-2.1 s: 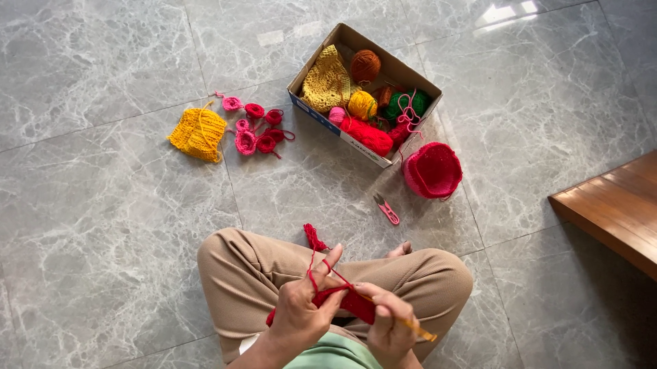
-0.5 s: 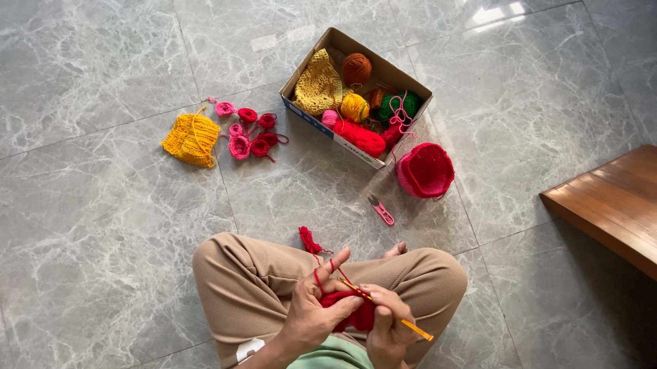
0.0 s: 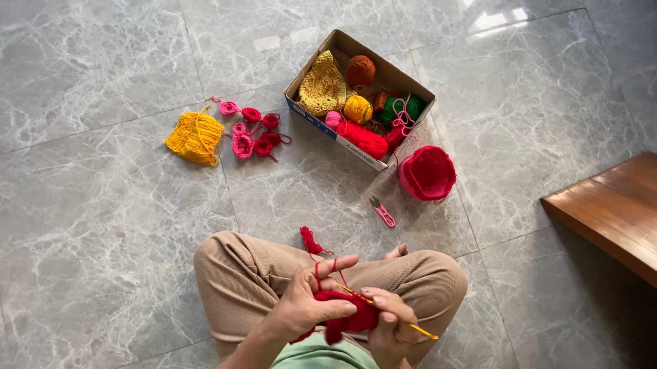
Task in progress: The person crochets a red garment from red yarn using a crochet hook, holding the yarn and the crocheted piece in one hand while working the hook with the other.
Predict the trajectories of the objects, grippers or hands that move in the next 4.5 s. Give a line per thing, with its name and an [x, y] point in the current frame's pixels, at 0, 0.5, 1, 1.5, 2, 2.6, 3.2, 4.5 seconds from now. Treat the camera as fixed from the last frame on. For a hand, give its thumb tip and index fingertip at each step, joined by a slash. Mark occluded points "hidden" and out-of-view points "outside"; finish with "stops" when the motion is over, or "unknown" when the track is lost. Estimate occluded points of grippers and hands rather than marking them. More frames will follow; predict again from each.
gold crochet hook: [388, 312] [397, 291] [368, 244] [332, 230] [345, 216] [341, 234] [365, 226] [361, 222]
red crocheted piece: [344, 313] [347, 312] [344, 273] [320, 258] [337, 253] [315, 257] [320, 264] [332, 261]
left hand: [348, 314]/[353, 262] [343, 301]/[350, 279] [315, 269]/[315, 273] [280, 234]/[268, 195] [337, 254]/[289, 191] [325, 243]/[293, 196] [314, 255]/[311, 208] [321, 256]/[312, 217]
right hand: [386, 315]/[380, 303] [410, 290]/[398, 291] [373, 241]/[364, 243] [331, 228]/[325, 234] [354, 210]/[343, 214] [337, 236]/[331, 230] [374, 226]/[363, 226] [367, 220]/[355, 223]

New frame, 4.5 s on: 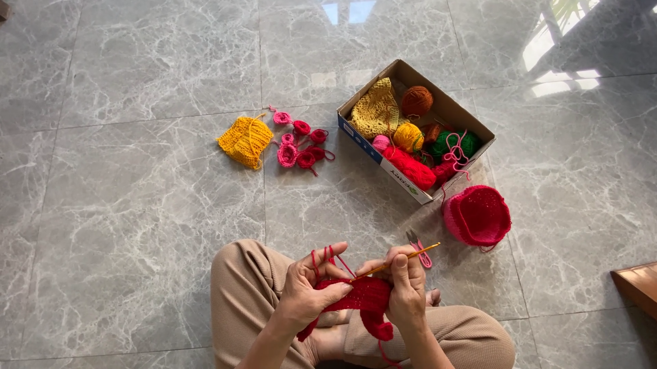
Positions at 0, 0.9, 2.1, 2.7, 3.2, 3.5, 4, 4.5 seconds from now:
gold crochet hook: [396, 261] [399, 270] [396, 259] [397, 266] [391, 281] [387, 290] [398, 294] [379, 275]
red crocheted piece: [357, 299] [365, 290] [362, 297] [360, 295] [351, 286] [349, 287] [343, 290] [348, 299]
left hand: [346, 291]/[343, 246] [362, 285]/[321, 232] [350, 290]/[344, 241] [344, 290]/[342, 245] [341, 280]/[339, 246] [346, 282]/[334, 242] [340, 281]/[334, 246] [353, 288]/[348, 247]
right hand: [404, 260]/[390, 262] [391, 270]/[385, 265] [408, 257]/[393, 258] [402, 266]/[390, 267] [379, 278]/[380, 275] [379, 286]/[380, 281] [384, 289]/[382, 283] [372, 275]/[364, 271]

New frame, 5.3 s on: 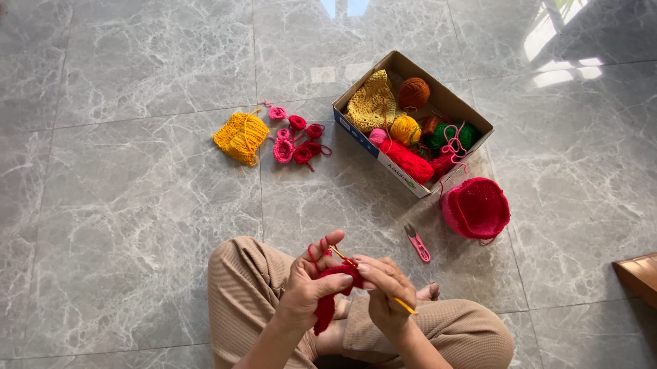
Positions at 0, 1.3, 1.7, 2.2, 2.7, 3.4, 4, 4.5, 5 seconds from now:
gold crochet hook: [374, 280] [401, 279] [399, 278] [402, 275] [404, 276] [397, 268] [375, 282] [385, 257] [393, 258]
red crocheted piece: [337, 284] [347, 295] [342, 298] [352, 295] [353, 293] [355, 297] [341, 279] [357, 296] [357, 292]
left hand: [345, 282]/[341, 236] [343, 285]/[327, 222] [332, 293]/[343, 231] [347, 290]/[323, 222] [350, 289]/[315, 224] [353, 283]/[325, 225] [353, 289]/[328, 229] [353, 294]/[355, 271] [345, 290]/[343, 242]
right hand: [361, 279]/[359, 270] [396, 277]/[389, 276] [399, 278]/[392, 278] [401, 274]/[394, 274] [398, 274]/[391, 273] [404, 267]/[393, 271] [360, 280]/[360, 268] [395, 252]/[380, 252] [402, 252]/[390, 258]

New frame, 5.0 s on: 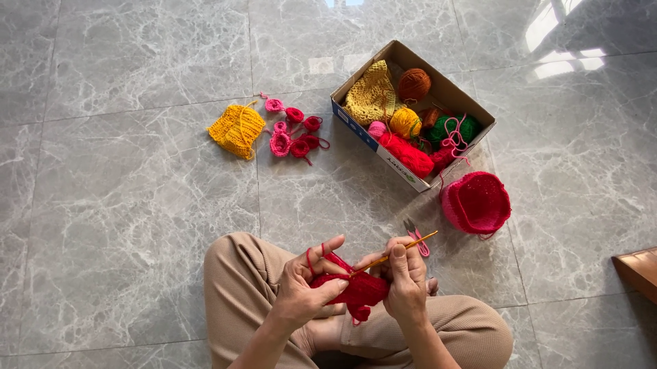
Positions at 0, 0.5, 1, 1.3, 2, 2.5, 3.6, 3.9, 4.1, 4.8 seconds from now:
gold crochet hook: [392, 254] [395, 262] [365, 281] [397, 290] [384, 262] [382, 278] [405, 272] [370, 288] [382, 288] [393, 272]
red crocheted piece: [355, 289] [351, 284] [329, 288] [344, 284] [356, 291] [349, 281] [354, 288] [352, 274] [343, 288] [351, 291]
left hand: [343, 287]/[341, 239] [339, 283]/[340, 241] [343, 276]/[332, 227] [338, 278]/[337, 239] [347, 283]/[339, 233] [354, 270]/[308, 214] [350, 281]/[320, 220] [359, 286]/[319, 227] [344, 282]/[319, 217] [348, 277]/[330, 222]
right hand: [401, 249]/[389, 254] [392, 260]/[385, 262] [351, 275]/[350, 269] [385, 286]/[384, 279] [389, 263]/[379, 260] [371, 276]/[369, 270] [404, 273]/[394, 269] [357, 285]/[357, 277] [369, 286]/[368, 278] [395, 274]/[387, 271]

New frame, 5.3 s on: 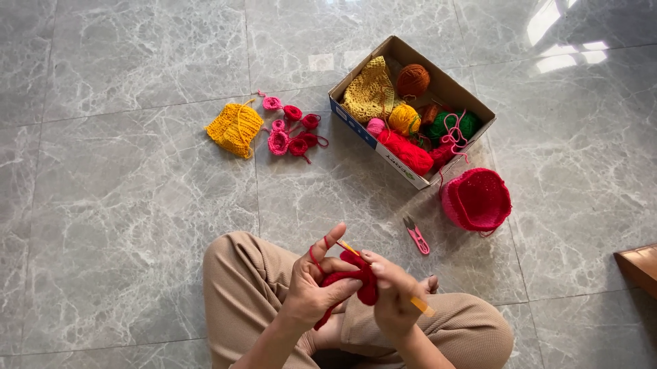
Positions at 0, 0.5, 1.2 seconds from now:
gold crochet hook: [384, 277] [389, 256] [393, 264]
left hand: [355, 287]/[341, 228] [340, 290]/[343, 242] [337, 284]/[342, 245]
right hand: [380, 277]/[378, 270] [399, 254]/[385, 257] [390, 265]/[384, 263]

